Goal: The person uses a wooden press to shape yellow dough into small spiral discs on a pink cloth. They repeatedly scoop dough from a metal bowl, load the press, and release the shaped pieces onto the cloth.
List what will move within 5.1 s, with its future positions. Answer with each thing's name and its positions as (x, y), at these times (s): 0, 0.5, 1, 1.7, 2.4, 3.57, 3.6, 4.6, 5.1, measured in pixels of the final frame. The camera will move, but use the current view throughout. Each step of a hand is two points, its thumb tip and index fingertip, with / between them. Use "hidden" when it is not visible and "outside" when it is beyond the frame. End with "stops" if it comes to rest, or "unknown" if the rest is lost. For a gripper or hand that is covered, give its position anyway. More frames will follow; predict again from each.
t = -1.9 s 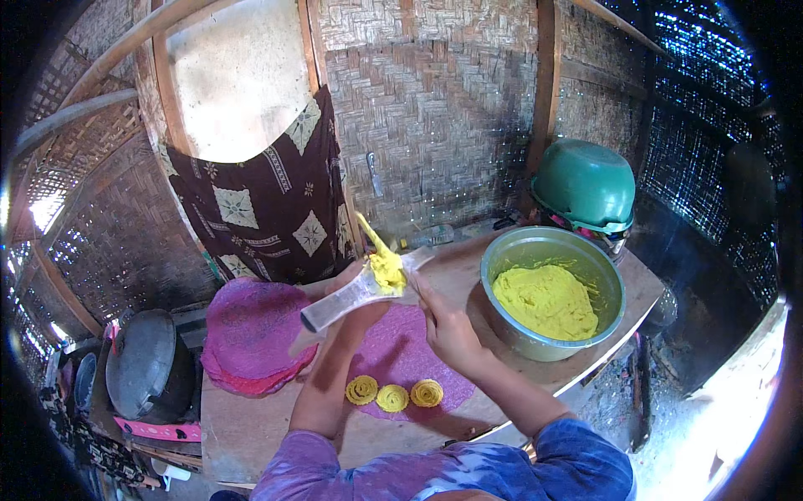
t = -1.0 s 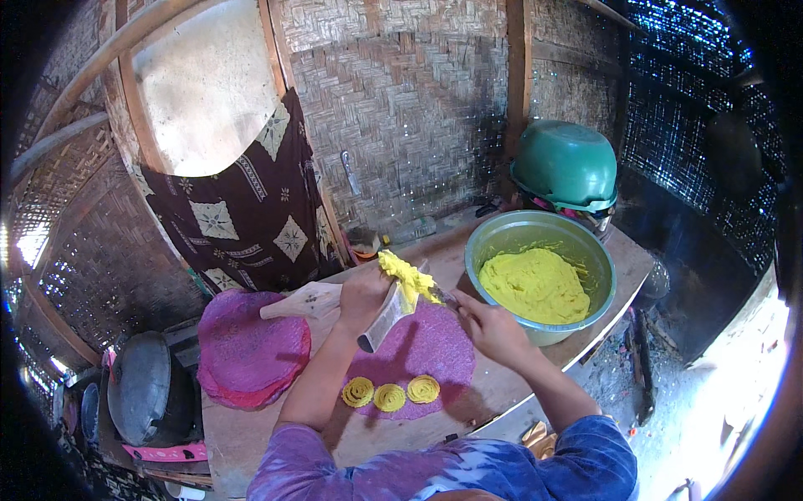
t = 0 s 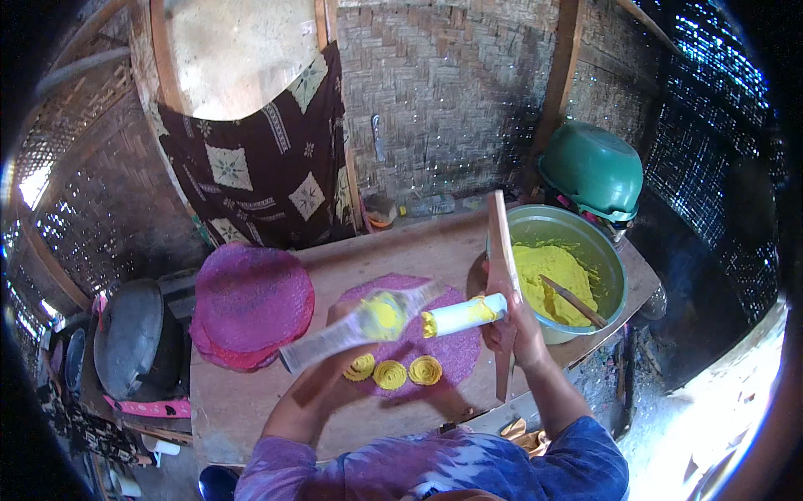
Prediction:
wooden press handle with dough barrel: (374, 321) (390, 360) (355, 357) (346, 305) (326, 298) (349, 280) (350, 276) (380, 305) (370, 304)
wooden press handle with white plunger: (499, 298) (411, 324) (424, 301) (350, 281) (333, 279) (363, 260) (364, 256) (392, 284) (379, 287)
left hand: (404, 319)/(401, 312) (418, 388)/(427, 357) (273, 290)/(307, 222) (280, 272)/(291, 263) (259, 266)/(271, 258) (328, 303)/(333, 306) (328, 306)/(329, 308) (312, 259)/(334, 250) (298, 268)/(318, 258)
right hand: (514, 291)/(484, 283) (421, 384)/(420, 306) (469, 339)/(407, 392) (365, 287)/(374, 307) (354, 287)/(364, 309) (383, 279)/(380, 293) (384, 278)/(380, 289) (414, 285)/(411, 316) (397, 289)/(403, 318)

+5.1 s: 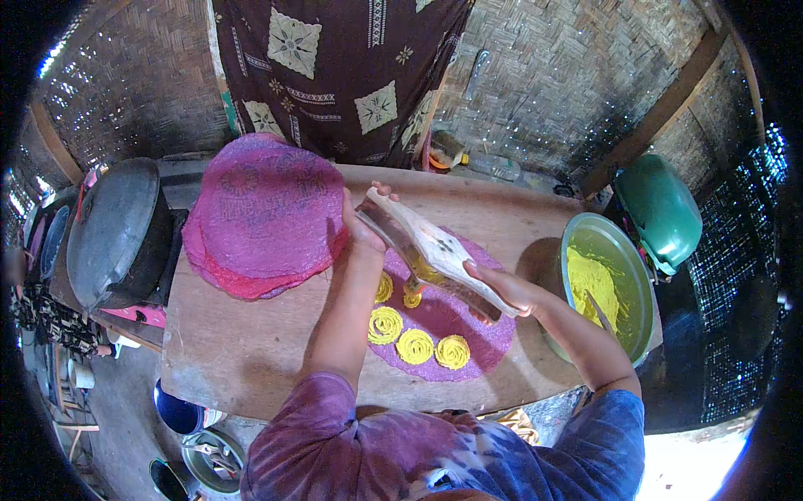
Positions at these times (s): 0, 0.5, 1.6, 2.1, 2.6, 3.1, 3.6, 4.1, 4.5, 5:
wooden press handle with dough barrel: (424, 266) (431, 270) (466, 259) (461, 286) (452, 289) (461, 303) (480, 286) (505, 282) (509, 287) (526, 283)
wooden press handle with white plunger: (442, 249) (453, 257) (491, 253) (484, 280) (471, 280) (480, 292) (502, 286) (527, 281) (530, 288) (551, 282)
left hand: (341, 191)/(373, 187) (359, 196)/(383, 196) (410, 303)/(411, 271) (399, 195)/(427, 208) (387, 209)/(412, 218) (398, 221)/(420, 231) (449, 267)/(457, 283) (451, 277)/(444, 279) (442, 308)/(443, 291) (511, 343)/(506, 312)
right hand: (469, 263)/(457, 294) (482, 274)/(479, 307) (513, 281)/(498, 305) (508, 291)/(489, 323) (495, 294)/(485, 330) (505, 306)/(509, 339) (521, 307)/(507, 329) (545, 305)/(527, 327) (546, 314)/(528, 334) (568, 316)/(536, 335)

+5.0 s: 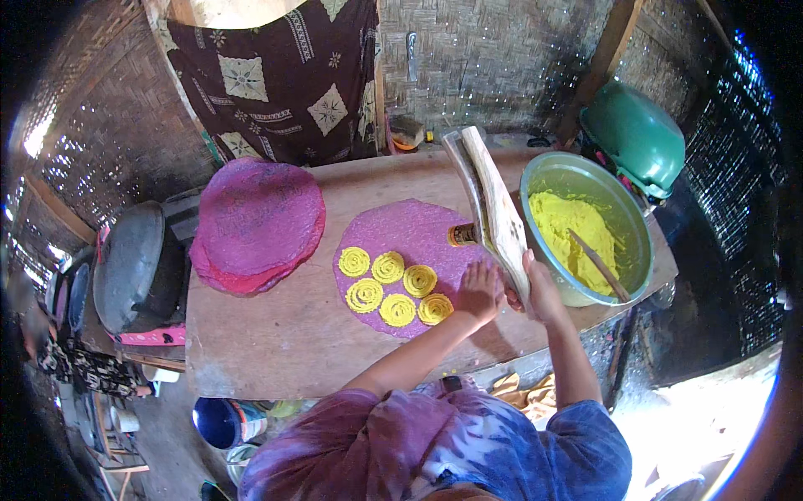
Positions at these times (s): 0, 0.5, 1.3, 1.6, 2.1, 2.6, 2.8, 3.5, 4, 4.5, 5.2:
wooden press handle with dough barrel: (479, 225) (515, 237) (460, 340) (442, 285) (378, 233) (413, 195) (443, 219) (406, 195) (451, 211) (345, 180) (343, 192)
wooden press handle with white plunger: (504, 219) (541, 236) (450, 319) (476, 322) (561, 208) (465, 248) (464, 269) (443, 240) (353, 186) (279, 245) (272, 268)
wooden dough spatula: (598, 264) (598, 264) (598, 264) (598, 264) (598, 264) (591, 248) (611, 237) (601, 236) (556, 216) (496, 215) (488, 193)
round pink mesh cloth: (414, 267) (428, 276) (412, 280) stops
left hand: (502, 297)/(490, 267) (450, 357)/(464, 337) (472, 343)/(477, 334) (451, 332)/(460, 321) (408, 240)/(409, 221) (442, 214)/(434, 198) (478, 241)/(464, 232) (450, 219)/(439, 204) (458, 193)/(451, 176) (373, 184)/(362, 166) (372, 190)/(361, 179)
right hand: (530, 248)/(506, 276) (562, 272)/(533, 296) (466, 274)/(455, 281) (436, 367)/(398, 334) (644, 180)/(632, 181) (599, 263)/(603, 256) (615, 247)/(615, 249) (604, 241)/(603, 240) (577, 224)/(567, 213) (537, 233)/(526, 203) (529, 221)/(514, 182)

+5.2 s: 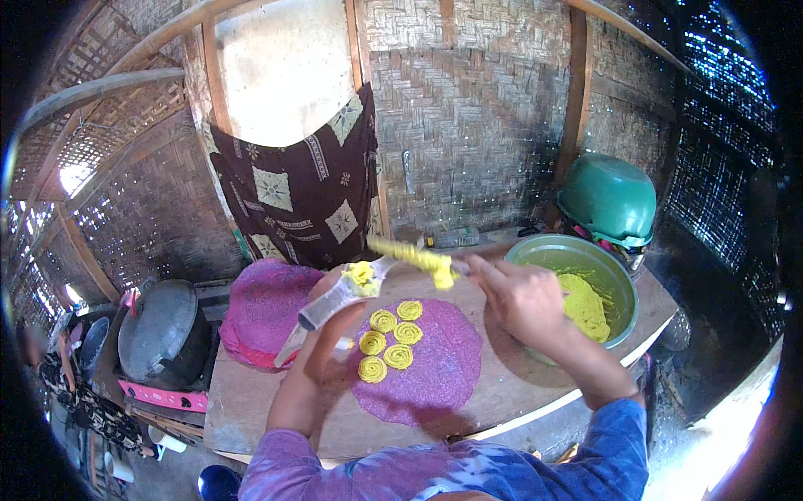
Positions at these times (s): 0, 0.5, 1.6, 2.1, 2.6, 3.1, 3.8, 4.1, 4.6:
wooden press handle with dough barrel: (355, 283) (363, 280) (352, 272) (378, 364) (397, 383) (403, 360) (380, 364) (375, 361) (381, 371)
wooden press handle with white plunger: (299, 338) (304, 328) (425, 356) (441, 311) (401, 341) (438, 304) (393, 341) (389, 338) (395, 347)
wooden dough spatula: (439, 264) (423, 285) (574, 327) stops
left hand: (377, 281)/(369, 274) (375, 276)/(357, 268) (358, 288)/(363, 283) (394, 384)/(405, 360) (428, 404)/(432, 374) (307, 275)/(371, 220) (313, 317)/(328, 311) (303, 313)/(319, 306) (310, 323)/(327, 318)
right hand: (482, 284)/(465, 258) (446, 310)/(439, 288) (445, 323)/(396, 347) (437, 352)/(439, 296) (417, 387)/(405, 326) (506, 346)/(439, 403) (419, 347)/(424, 372) (420, 345)/(427, 366) (425, 357)/(430, 376)

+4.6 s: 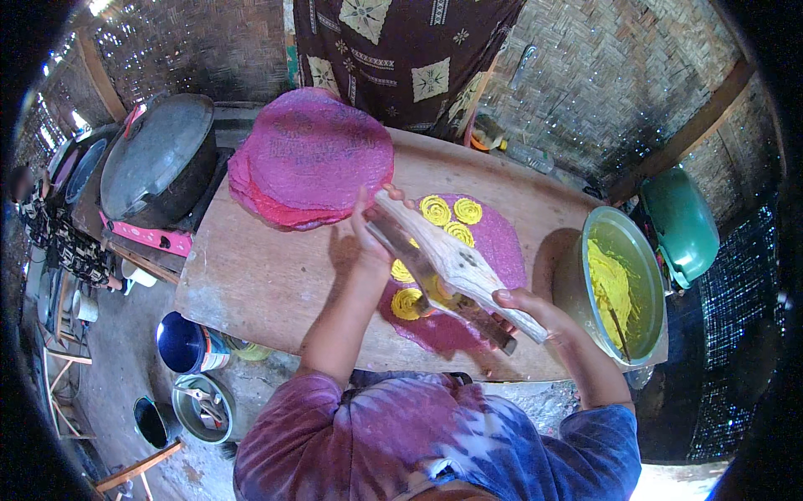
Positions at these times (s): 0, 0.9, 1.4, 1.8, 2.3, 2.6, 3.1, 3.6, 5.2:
wooden press handle with dough barrel: (433, 286) (439, 287) (438, 282) (467, 301) (474, 296) (474, 300) (461, 293) (451, 301) (486, 269)
wooden press handle with white plunger: (462, 263) (462, 259) (468, 262) (494, 279) (499, 281) (500, 281) (482, 280) (471, 280) (502, 255)
left hand: (357, 188)/(384, 191) (354, 171)/(369, 171) (350, 162)/(375, 168) (415, 206)/(443, 217) (411, 198)/(437, 208) (408, 187)/(439, 200) (404, 189)/(425, 203) (400, 199)/(406, 205) (419, 170)/(443, 182)
right hand: (499, 295)/(479, 310) (464, 279)/(443, 281) (484, 277)/(450, 287) (523, 295)/(496, 323) (529, 304)/(503, 324) (531, 307)/(507, 332) (511, 306)/(490, 325) (470, 297)/(454, 295) (530, 270)/(518, 302)

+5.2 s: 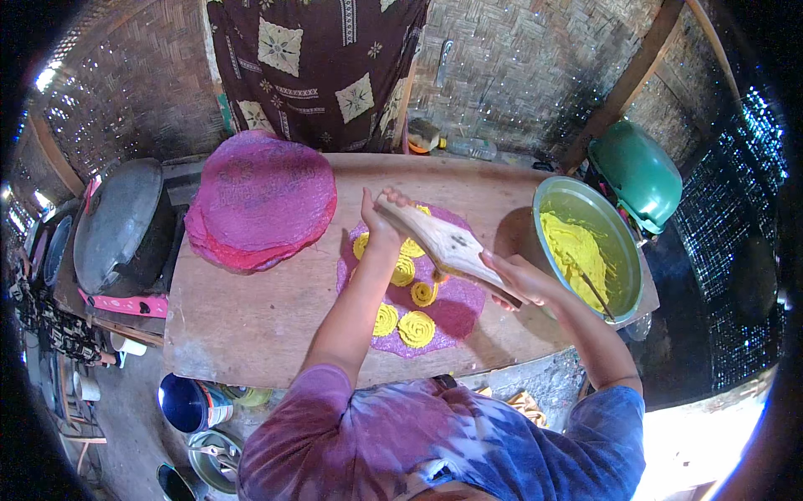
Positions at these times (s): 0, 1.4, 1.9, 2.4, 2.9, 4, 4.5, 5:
wooden press handle with dough barrel: (442, 263) (434, 259) (461, 291) (474, 296) (466, 306) (456, 303) (449, 276) (474, 342)
wooden press handle with white plunger: (454, 245) (440, 237) (476, 276) (490, 279) (480, 292) (468, 285) (470, 261) (453, 318)
left hand: (359, 183)/(384, 189) (343, 168)/(355, 181) (397, 214)/(417, 224) (402, 205)/(424, 217) (404, 221)/(419, 237) (385, 191)/(393, 212) (406, 204)/(430, 200) (468, 326)/(464, 323)
right hand: (483, 254)/(480, 288) (422, 265)/(419, 239) (496, 280)/(492, 316) (516, 282)/(514, 320) (504, 296)/(498, 330) (460, 298)/(458, 287) (512, 302)/(497, 308) (464, 252)/(458, 272)

